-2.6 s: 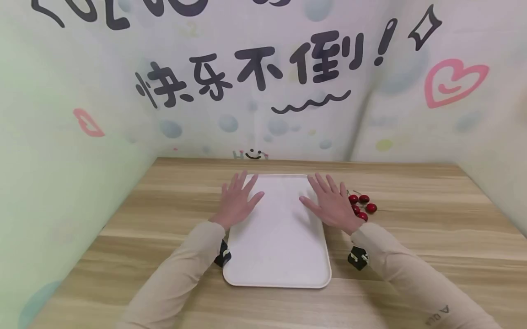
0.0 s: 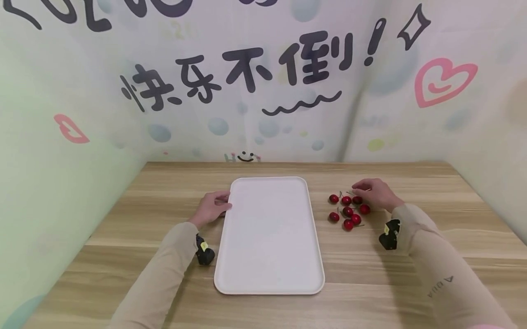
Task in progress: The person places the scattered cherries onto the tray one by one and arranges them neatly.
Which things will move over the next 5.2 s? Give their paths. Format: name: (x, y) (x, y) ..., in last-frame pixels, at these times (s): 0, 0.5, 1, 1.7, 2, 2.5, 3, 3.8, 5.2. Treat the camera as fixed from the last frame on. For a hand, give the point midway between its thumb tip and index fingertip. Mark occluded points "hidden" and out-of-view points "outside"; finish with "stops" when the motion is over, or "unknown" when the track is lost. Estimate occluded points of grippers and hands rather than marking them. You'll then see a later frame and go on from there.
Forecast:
red cherry: (357, 200) (357, 200) (357, 200) (358, 200) (360, 200) (362, 200) (356, 197) (335, 195) (265, 206)
right hand: (352, 190) (349, 192) (346, 194) (347, 196) (348, 194) (352, 190) (353, 186) (331, 181) (259, 194)

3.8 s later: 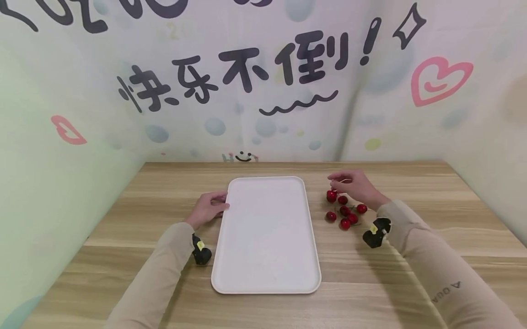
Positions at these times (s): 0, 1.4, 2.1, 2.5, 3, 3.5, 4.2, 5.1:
red cherry: (332, 194) (263, 206) (245, 208) stops
right hand: (328, 181) (257, 194) (241, 196) (241, 200) (242, 201) (241, 201) (253, 196) (312, 184)

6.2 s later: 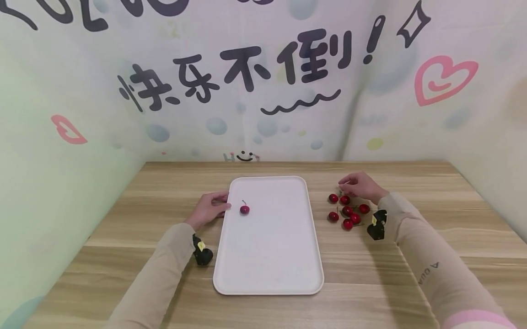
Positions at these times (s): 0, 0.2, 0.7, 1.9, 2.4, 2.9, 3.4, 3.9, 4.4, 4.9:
red cherry: (345, 200) (345, 200) (345, 200) (346, 200) (351, 198) (348, 198) (350, 198) (348, 198) (340, 200) (326, 200)
right hand: (338, 186) (339, 188) (338, 191) (336, 192) (337, 191) (336, 188) (340, 187) (339, 186) (332, 187) (318, 187)

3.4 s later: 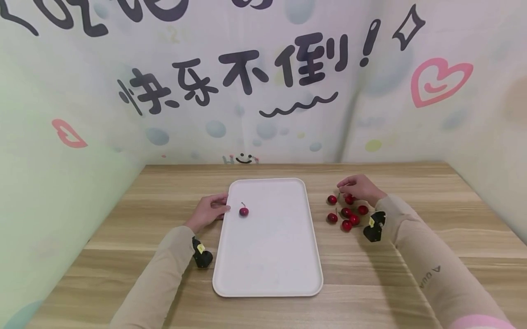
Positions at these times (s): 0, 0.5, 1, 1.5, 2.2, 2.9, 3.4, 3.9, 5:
red cherry: (349, 199) (347, 199) (339, 201) (325, 201) (296, 207) (273, 209) (264, 209) (257, 211) (257, 211)
right hand: (338, 188) (337, 187) (331, 188) (317, 188) (289, 195) (265, 198) (255, 198) stops

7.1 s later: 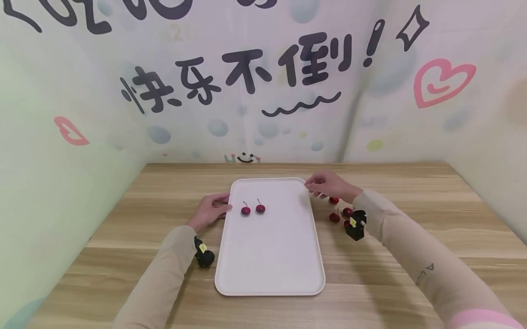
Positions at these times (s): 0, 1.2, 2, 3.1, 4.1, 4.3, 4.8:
right hand: (306, 186) (346, 199) (348, 205) (352, 207) (355, 208) (356, 206) (359, 200)

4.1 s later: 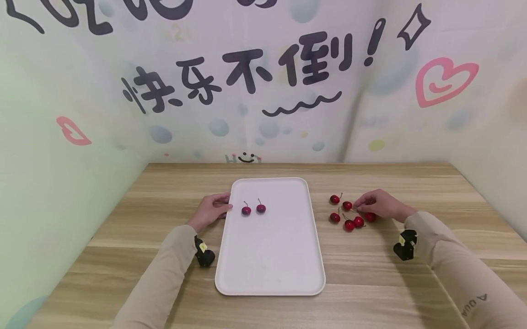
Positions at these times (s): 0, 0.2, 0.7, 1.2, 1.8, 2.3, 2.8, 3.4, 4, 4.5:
red cherry: (371, 217) (371, 216) (369, 213) (360, 209) (337, 205) (312, 209) (286, 209) (275, 209) stops
right hand: (356, 208) (357, 206) (360, 200) (352, 195) (330, 192) (304, 196) (279, 196) (271, 197) stops

